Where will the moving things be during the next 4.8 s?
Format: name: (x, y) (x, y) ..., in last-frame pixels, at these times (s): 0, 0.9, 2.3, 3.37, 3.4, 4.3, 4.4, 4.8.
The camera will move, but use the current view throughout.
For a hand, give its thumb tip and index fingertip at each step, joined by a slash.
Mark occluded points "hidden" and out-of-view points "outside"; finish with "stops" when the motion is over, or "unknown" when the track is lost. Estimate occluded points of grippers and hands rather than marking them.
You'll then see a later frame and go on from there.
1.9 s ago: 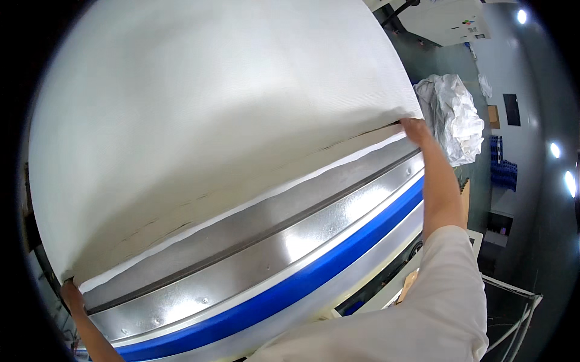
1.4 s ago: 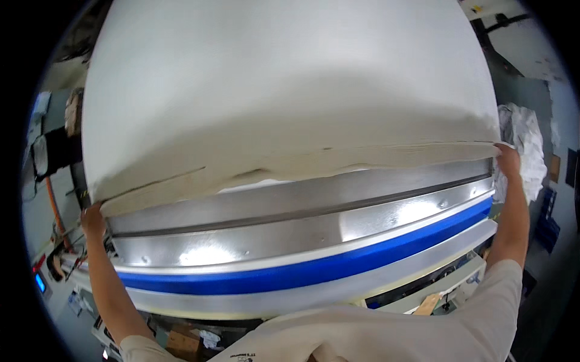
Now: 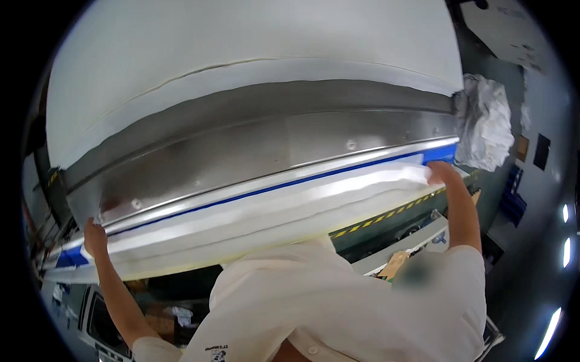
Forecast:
bundle of pleated white sheet: (267, 210) (135, 250) (135, 250) hidden hidden hidden hidden hidden
bundle of pleated white sheet: hidden hidden (150, 103) (273, 96) (275, 95) (244, 124) (258, 167) (262, 213)
left hand: (95, 227)/(92, 219) (110, 156)/(100, 151) (75, 151)/(64, 143) (67, 158)/(68, 155) (66, 159)/(68, 155) (60, 219)/(63, 207) (78, 237)/(80, 227) (110, 259)/(109, 258)
right hand: (432, 182)/(430, 170) (120, 122)/(126, 116) (71, 124)/(74, 119) (431, 75)/(435, 82) (436, 78)/(440, 83) (485, 140)/(482, 129) (476, 152)/(473, 143) (453, 169)/(455, 170)

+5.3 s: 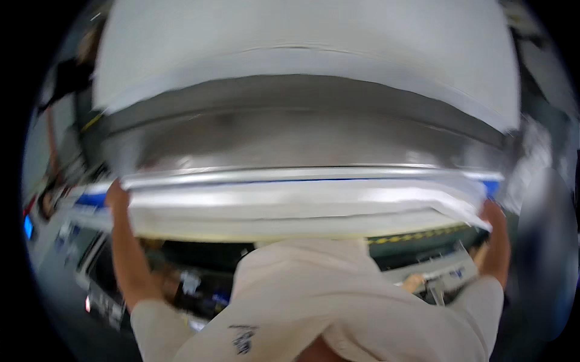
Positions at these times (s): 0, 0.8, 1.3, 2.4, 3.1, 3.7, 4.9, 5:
bundle of pleated white sheet: hidden hidden hidden (190, 71) (267, 76) (342, 86) (313, 201) (312, 206)
left hand: (128, 191)/(117, 178) (136, 168)/(134, 159) (147, 126)/(140, 115) (120, 103)/(104, 93) (111, 120)/(109, 101) (99, 111)/(101, 110) (119, 212)/(121, 209) (125, 215)/(126, 213)
right hand: (482, 214)/(485, 206) (461, 191)/(465, 181) (324, 94)/(333, 93) (118, 73)/(123, 69) (271, 51)/(289, 59) (494, 113)/(495, 115) (500, 198)/(498, 193) (494, 203)/(493, 201)

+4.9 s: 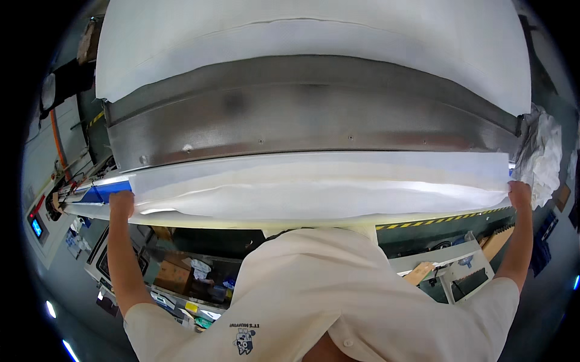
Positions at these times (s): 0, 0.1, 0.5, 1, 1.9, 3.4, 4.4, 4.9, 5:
bundle of pleated white sheet: (322, 186) (320, 192) (283, 197) (355, 184) (103, 186) (103, 186) (103, 186) hidden hidden
bundle of pleated white sheet: hidden hidden hidden hidden hidden (164, 66) (327, 44) (362, 51) (367, 53)
left hand: (127, 203)/(129, 199) (133, 205)/(134, 203) (130, 194)/(128, 194) (150, 164)/(146, 157) (148, 112)/(140, 109) (118, 89)/(108, 79) (110, 98)/(114, 92) (94, 112)/(95, 112) (111, 98)/(113, 98)
right hand: (512, 189)/(510, 185) (506, 194)/(505, 192) (498, 195)/(499, 195) (494, 200)/(496, 192) (440, 126)/(446, 129) (120, 62)/(125, 59) (477, 63)/(478, 81) (511, 107)/(510, 103) (520, 121)/(520, 117)

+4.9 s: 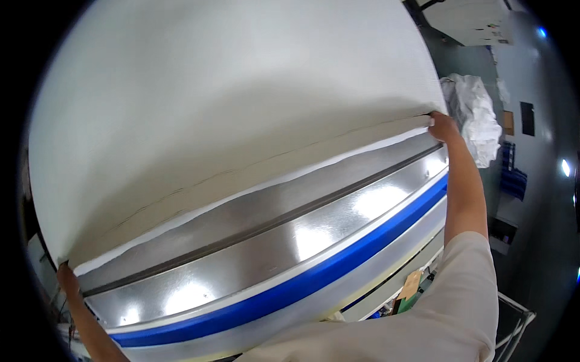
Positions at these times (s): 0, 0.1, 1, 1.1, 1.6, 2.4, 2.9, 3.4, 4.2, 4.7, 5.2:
bundle of pleated white sheet: (254, 176) (263, 174) (279, 288) (278, 291) (252, 297) (301, 272) (301, 263) (299, 261) (286, 273) (241, 302) (201, 314)
left hand: (64, 262)/(64, 260) (73, 246)/(75, 245) (130, 340)/(131, 337) (134, 340)/(134, 339) (113, 326)/(112, 324) (123, 306)/(118, 298) (124, 302)/(118, 294) (202, 290)/(198, 279) (250, 290)/(249, 279) (270, 296)/(271, 286) (300, 301)/(297, 291)
right hand: (433, 122)/(432, 117) (448, 130)/(447, 124) (461, 204)/(459, 200) (457, 208)/(458, 206) (448, 207)/(450, 207) (448, 207)/(452, 201) (445, 206)/(451, 197) (443, 197)/(447, 185) (419, 208)/(419, 200) (376, 247)/(377, 238) (317, 289)/(318, 279)

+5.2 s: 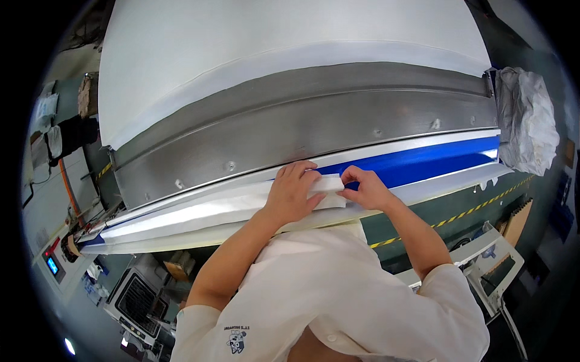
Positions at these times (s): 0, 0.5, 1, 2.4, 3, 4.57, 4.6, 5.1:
bundle of pleated white sheet: (217, 206) (209, 212) (201, 218) (121, 240) (121, 240) hidden hidden hidden
bundle of pleated white sheet: hidden hidden hidden hidden hidden (235, 95) (237, 96) (300, 88)
left hand: (319, 195)/(318, 179) (306, 197)/(303, 184) (299, 210)/(296, 201) (156, 146)/(145, 142) (156, 146)/(145, 141) (122, 157)/(116, 146) (121, 158)/(115, 147) (114, 152)/(115, 150)
right hand: (341, 193)/(344, 183) (331, 196)/(331, 184) (293, 175)/(290, 194) (147, 123)/(152, 118) (117, 120)/(120, 115) (165, 107)/(176, 102) (177, 99)/(189, 94) (434, 43)/(441, 60)

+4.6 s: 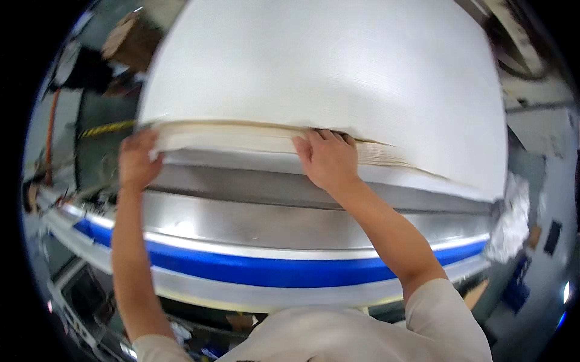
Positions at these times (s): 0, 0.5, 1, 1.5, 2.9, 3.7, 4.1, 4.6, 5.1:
bundle of pleated white sheet: (317, 152) (366, 167) (370, 176) (359, 177) (315, 266) stops
bundle of pleated white sheet: hidden hidden hidden hidden hidden hidden hidden (243, 135) (329, 155)
left hand: (155, 153)/(154, 133) (135, 131)/(135, 129) (125, 135)/(128, 136) (101, 168)/(109, 155) (156, 204)/(149, 193) (209, 167)/(196, 154) (206, 168)/(194, 154) (171, 131)/(163, 115) (152, 153)/(155, 128)
right hand: (302, 140)/(315, 142) (479, 175)/(475, 185) (489, 196)/(489, 194) (510, 219)/(510, 211) (461, 264)/(460, 262) (197, 108)/(203, 104) (182, 97)/(186, 95) (181, 97)/(185, 95) (359, 147)/(363, 152)

